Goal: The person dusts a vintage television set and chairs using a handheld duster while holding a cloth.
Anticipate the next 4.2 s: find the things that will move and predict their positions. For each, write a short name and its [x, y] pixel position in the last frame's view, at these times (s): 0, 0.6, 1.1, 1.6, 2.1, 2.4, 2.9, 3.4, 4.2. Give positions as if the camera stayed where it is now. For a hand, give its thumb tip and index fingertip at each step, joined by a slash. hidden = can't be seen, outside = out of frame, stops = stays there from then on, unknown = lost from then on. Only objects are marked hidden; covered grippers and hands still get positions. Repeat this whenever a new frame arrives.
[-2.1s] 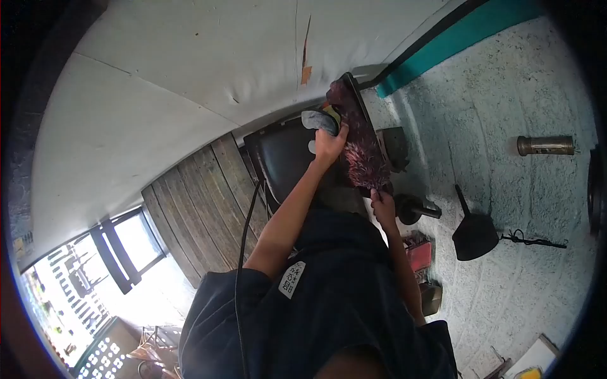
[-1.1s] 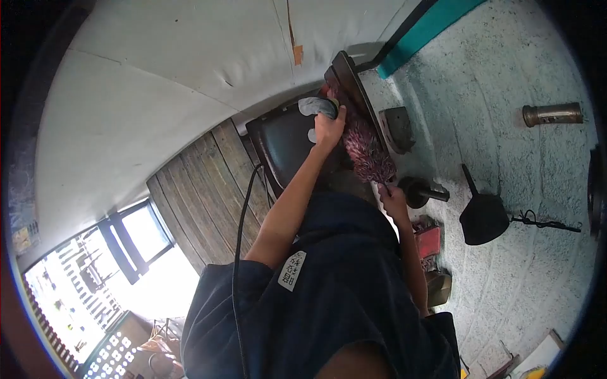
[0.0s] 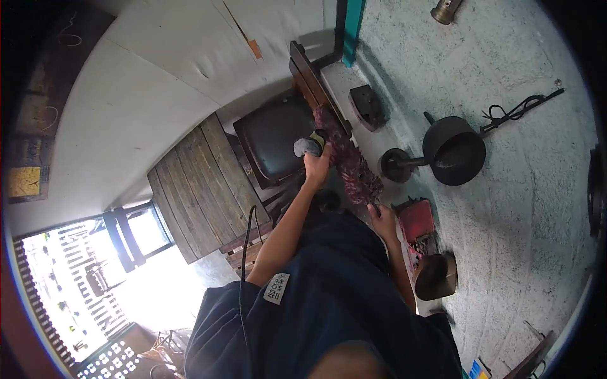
maroon feather duster: [350, 163] [347, 163] [344, 154] [325, 126] [300, 86] [299, 83] [304, 82] [316, 101] [346, 160]
grey and yellow cloth bundle: [309, 146] [296, 147] [296, 143] [281, 112] [263, 84] [263, 80] [266, 82] [282, 89] [304, 152]
left hand: [328, 144]/[324, 148] [314, 143]/[312, 150] [313, 134]/[312, 140] [296, 104]/[295, 108] [278, 75]/[277, 79] [277, 70]/[276, 74] [282, 73]/[282, 79] [297, 80]/[295, 86] [321, 144]/[319, 149]
right hand: [371, 205]/[375, 210] [368, 206]/[373, 212] [368, 198]/[374, 204] [345, 165]/[350, 175] [312, 121]/[320, 131] [309, 118]/[317, 129] [317, 120]/[322, 131] [338, 139]/[342, 143] [370, 196]/[373, 205]

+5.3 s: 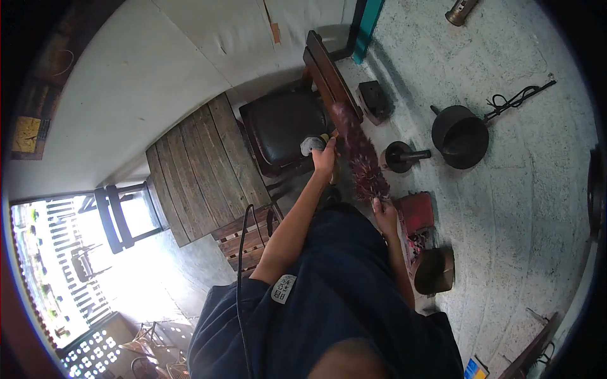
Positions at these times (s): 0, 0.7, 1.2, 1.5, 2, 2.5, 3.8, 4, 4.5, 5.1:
maroon feather duster: [361, 156] [357, 143] [342, 118] [326, 81] [316, 66] [320, 72] [362, 151] [355, 139] [330, 88] [317, 59]
grey and yellow cloth bundle: [315, 145] [315, 133] [301, 93] [287, 68] [282, 58] [286, 64] [317, 128] [313, 120] [293, 79] [287, 53]
left hand: [334, 137]/[333, 144] [333, 126]/[332, 129] [319, 85]/[317, 90] [304, 59]/[303, 63] [299, 50]/[297, 54] [303, 56]/[301, 60] [331, 122]/[329, 125] [328, 114]/[325, 117] [308, 71]/[307, 76] [304, 46]/[303, 51]
right hand: [378, 197]/[378, 206] [380, 180]/[377, 188] [358, 149]/[359, 159] [341, 116]/[342, 128] [327, 92]/[328, 104] [336, 105]/[335, 118] [385, 193]/[382, 205] [378, 177]/[376, 189] [347, 121]/[347, 135] [331, 86]/[331, 99]

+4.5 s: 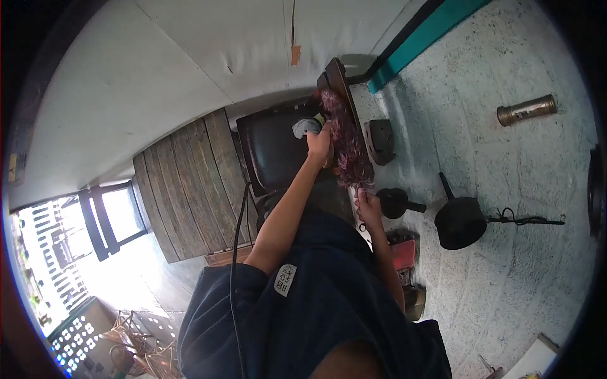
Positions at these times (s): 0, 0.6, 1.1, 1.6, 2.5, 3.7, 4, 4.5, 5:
maroon feather duster: [348, 145] [341, 108] [354, 156] [365, 204] [355, 162] [351, 150] [359, 186] [357, 206] [350, 154]
grey and yellow cloth bundle: [309, 127] [308, 95] [316, 129] [327, 169] [314, 141] [307, 97] [318, 130] [316, 167] [306, 129]
left hand: [329, 122]/[324, 124] [330, 90]/[327, 96] [336, 126]/[333, 130] [346, 167]/[339, 165] [334, 135]/[326, 135] [326, 93]/[325, 97] [339, 125]/[338, 129] [336, 161]/[334, 166] [326, 123]/[323, 127]
right hand: [359, 188]/[355, 200] [352, 150]/[348, 161] [366, 204]/[360, 212] [377, 249]/[373, 255] [363, 207]/[361, 212] [364, 196]/[363, 207] [377, 235]/[374, 243] [371, 249]/[369, 254] [361, 205]/[358, 213]

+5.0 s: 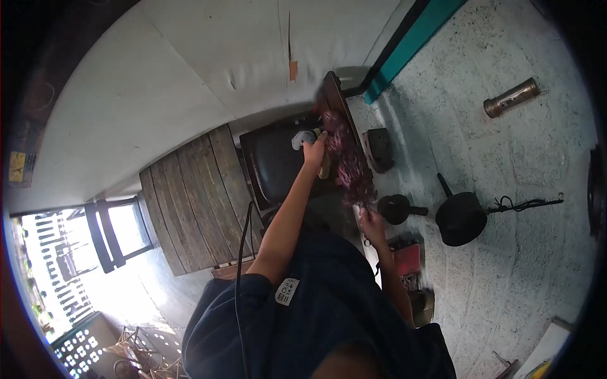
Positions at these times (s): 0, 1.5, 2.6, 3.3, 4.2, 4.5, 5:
maroon feather duster: [349, 161] [370, 219] [341, 130] [342, 151] [369, 223] [361, 194] [340, 124]
grey and yellow cloth bundle: [306, 138] [327, 164] [301, 109] [300, 112] [330, 175] [321, 159] [303, 111]
left hand: [325, 132]/[322, 136] [346, 159]/[344, 164] [321, 104]/[318, 108] [318, 107]/[316, 112] [348, 175]/[342, 174] [339, 156]/[334, 157] [321, 105]/[317, 110]
right hand: [362, 208]/[361, 217] [382, 272]/[379, 279] [354, 173]/[351, 182] [358, 195]/[355, 205] [381, 268]/[380, 274] [374, 242]/[373, 249] [351, 164]/[349, 170]

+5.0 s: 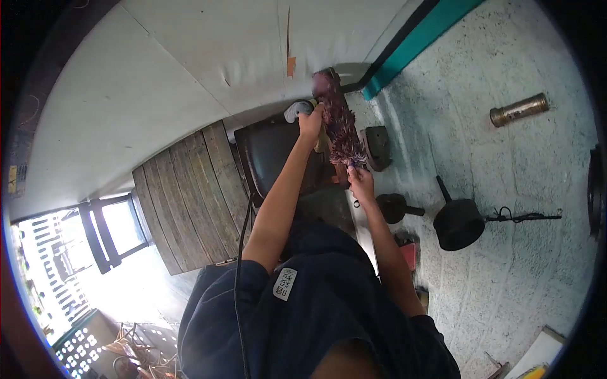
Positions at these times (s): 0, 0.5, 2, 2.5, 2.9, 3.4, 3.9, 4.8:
maroon feather duster: [340, 125] [341, 142] [333, 163] [322, 124] [329, 149] [353, 214] [354, 222] [321, 128]
grey and yellow cloth bundle: [301, 110] [297, 106] [298, 145] [286, 106] [291, 128] [311, 176] [314, 188] [286, 114]
left hand: [319, 104]/[315, 108] [314, 101]/[312, 107] [318, 140]/[318, 147] [305, 100]/[299, 104] [309, 122]/[304, 127] [329, 173]/[324, 176] [333, 187]/[326, 185] [307, 109]/[301, 112]
right hand: [350, 167]/[348, 173] [354, 184]/[354, 197] [342, 198]/[345, 204] [328, 160]/[333, 168] [336, 187]/[338, 195] [362, 254]/[363, 263] [365, 261]/[365, 267] [329, 160]/[333, 169]

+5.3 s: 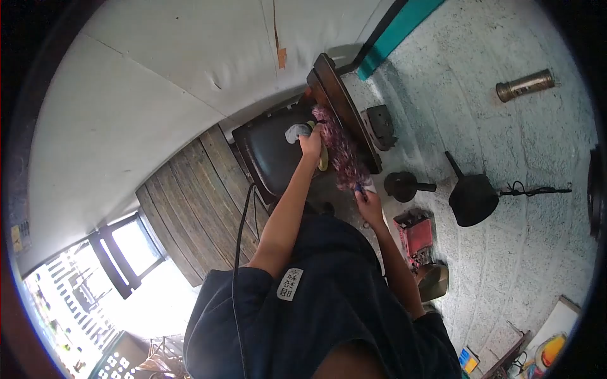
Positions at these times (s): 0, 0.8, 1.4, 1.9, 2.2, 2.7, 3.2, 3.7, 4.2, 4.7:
maroon feather duster: [340, 152] [368, 207] [327, 121] [325, 133] [333, 147] [306, 155] [281, 149] [291, 136] [286, 150] [279, 141]
grey and yellow cloth bundle: [301, 132] [324, 173] [288, 121] [274, 141] [277, 164] [264, 166] [246, 155] [255, 145] [254, 143] [240, 154]
left hand: [318, 125]/[311, 127] [343, 167]/[338, 172] [306, 113]/[302, 117] [292, 129]/[292, 136] [294, 153]/[295, 159] [280, 157]/[280, 163] [258, 144]/[260, 150] [267, 135]/[268, 140] [263, 134]/[264, 139] [250, 144]/[253, 148]
right hand: [356, 192]/[359, 197] [383, 245]/[384, 251] [341, 160]/[344, 167] [342, 166]/[346, 176] [349, 181]/[353, 187] [324, 174]/[326, 179] [294, 161]/[297, 164] [299, 159]/[304, 156] [302, 168]/[305, 166] [296, 153]/[299, 152]

